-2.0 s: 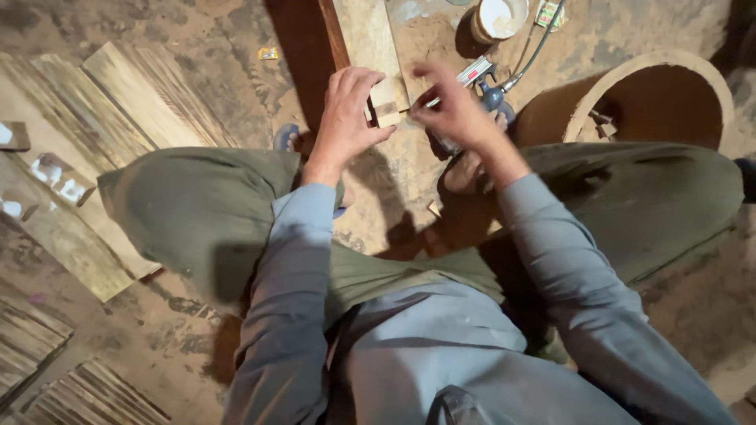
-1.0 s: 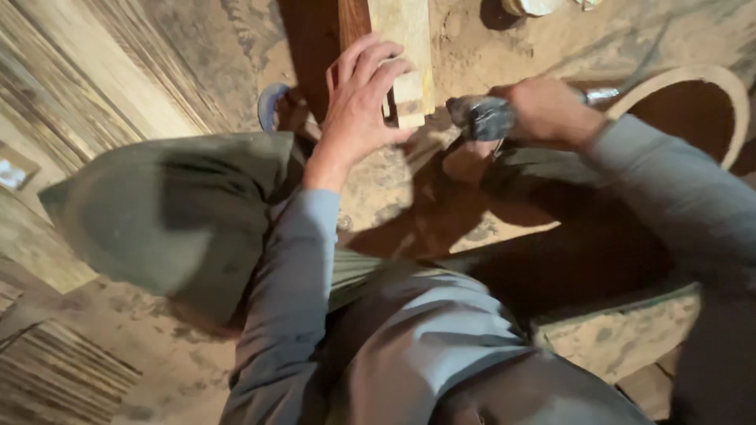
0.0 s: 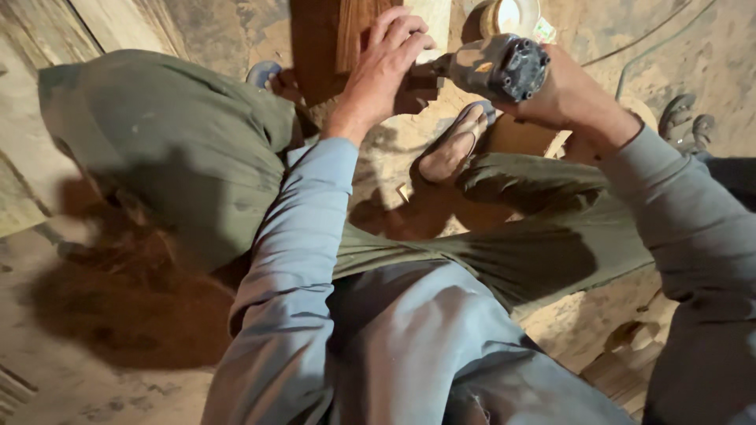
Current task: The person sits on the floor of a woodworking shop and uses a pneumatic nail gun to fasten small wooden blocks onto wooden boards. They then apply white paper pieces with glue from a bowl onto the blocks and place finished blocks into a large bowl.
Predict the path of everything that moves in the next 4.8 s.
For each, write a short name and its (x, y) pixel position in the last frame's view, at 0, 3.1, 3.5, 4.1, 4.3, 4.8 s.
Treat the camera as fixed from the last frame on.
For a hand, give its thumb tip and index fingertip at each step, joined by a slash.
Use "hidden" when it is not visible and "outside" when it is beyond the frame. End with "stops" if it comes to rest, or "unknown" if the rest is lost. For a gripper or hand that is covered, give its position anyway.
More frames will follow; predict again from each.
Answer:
blue pneumatic nail gun: (496, 67) (549, 97) (547, 95) (553, 59) (558, 72) (536, 94)
small square wooden block: (423, 66) (418, 48) stops
right hand: (490, 101)/(495, 74) (546, 122)/(551, 76) (544, 128)/(543, 84) (538, 123)/(541, 96) (540, 92)/(546, 61) (534, 117)/(541, 72)

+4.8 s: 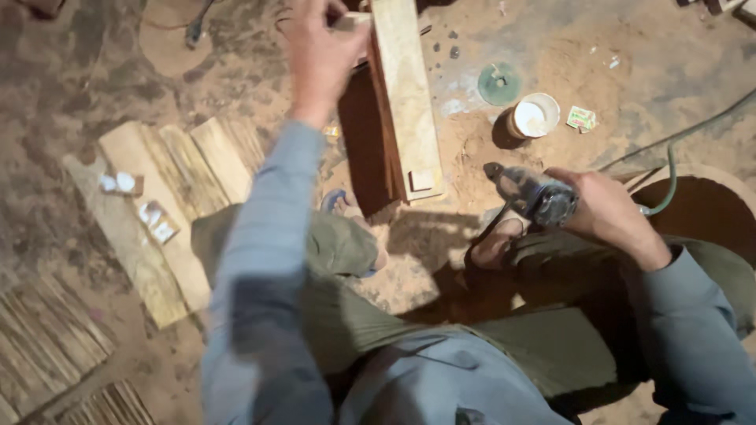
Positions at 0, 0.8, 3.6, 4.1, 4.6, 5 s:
blue pneumatic nail gun: (537, 196) (538, 215) hidden (502, 208) (503, 217) (503, 217)
pale wooden board: (408, 92) (408, 92) (408, 92) (408, 92) (408, 92) (413, 106)
small notched wooden spacer block: hidden hidden hidden hidden (296, 53) (283, 46)
small square wooden block: (352, 24) (393, 21) hidden hidden (392, 10) (408, 37)
left hand: (357, 30)/(336, 22) (396, 41)/outside unknown
right hand: (550, 213)/(546, 175) (546, 230)/(538, 191) unknown

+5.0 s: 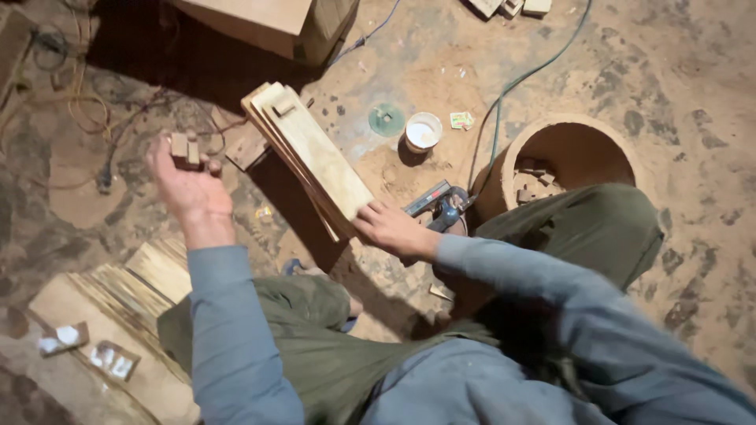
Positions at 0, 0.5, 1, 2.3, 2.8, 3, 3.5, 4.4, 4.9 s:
small notched wooden spacer block: (184, 149) (320, 160) (368, 224) (375, 221) (375, 228) (374, 230) (371, 226) (358, 230) (364, 227)
small square wooden block: (123, 366) (123, 366) (123, 366) (60, 416) (355, 215) (357, 216) (360, 212) (347, 218) (355, 218)
left hand: (160, 139)/(169, 137) (323, 157)/(313, 152) (381, 221)/(356, 232) (98, 379)/(54, 379) (360, 216)/(346, 207) (362, 224)/(350, 218) (367, 231)/(357, 216) (363, 238)/(346, 204) (367, 234)/(351, 199)
right hand: (372, 237)/(356, 219) (433, 105)/(442, 75) (376, 232)/(370, 210) (387, 225)/(377, 211) (378, 233)/(376, 216) (378, 234)/(375, 217) (378, 235)/(374, 211) (407, 216)/(410, 189) (418, 222)/(420, 224)

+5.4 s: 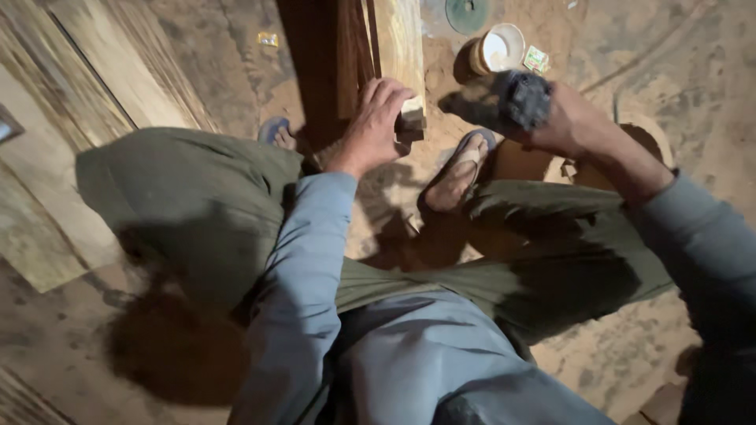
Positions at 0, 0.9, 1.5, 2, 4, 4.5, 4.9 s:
blue pneumatic nail gun: (508, 103) (458, 117) (468, 115) (473, 119) (533, 147) stops
left hand: (403, 141)/(412, 95) (397, 139)/(414, 97) (395, 139)/(413, 97) (386, 124)/(413, 96) unknown
right hand: (505, 133)/(498, 107) (473, 135)/(489, 128) (477, 141)/(491, 130) (477, 143)/(488, 128) (548, 167)/(536, 130) (549, 162)/(537, 125) (552, 173)/(542, 128)

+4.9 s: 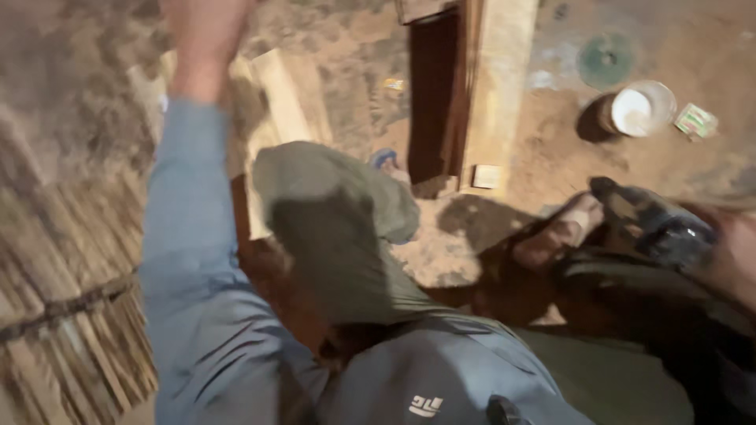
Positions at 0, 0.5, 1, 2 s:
blue pneumatic nail gun: (656, 227) (636, 207) (607, 229) (587, 245)
small square wooden block: (201, 140) (201, 140) (239, 75) hidden
right hand: (670, 265)/(669, 208) (651, 243)/(652, 202) (634, 255)/(630, 217) (612, 260)/(609, 231)

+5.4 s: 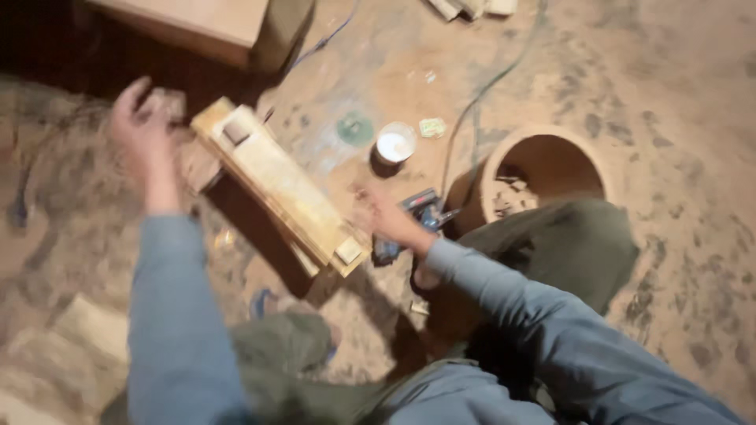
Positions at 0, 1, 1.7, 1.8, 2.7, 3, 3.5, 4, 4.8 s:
small notched wooden spacer block: (165, 106) (282, 208) (348, 259) (346, 260) (357, 248) (349, 256) stops
small square wooden block: outside outside outside outside (47, 355) (74, 318) (311, 254) (330, 254) (331, 251)
left hand: (166, 98)/(143, 71) (279, 207)/(277, 201) (341, 262)/(343, 270) (338, 263)/(338, 270) outside (117, 334)/(88, 314) (324, 256)/(308, 253) (339, 261)/(328, 254) (350, 276)/(337, 254)

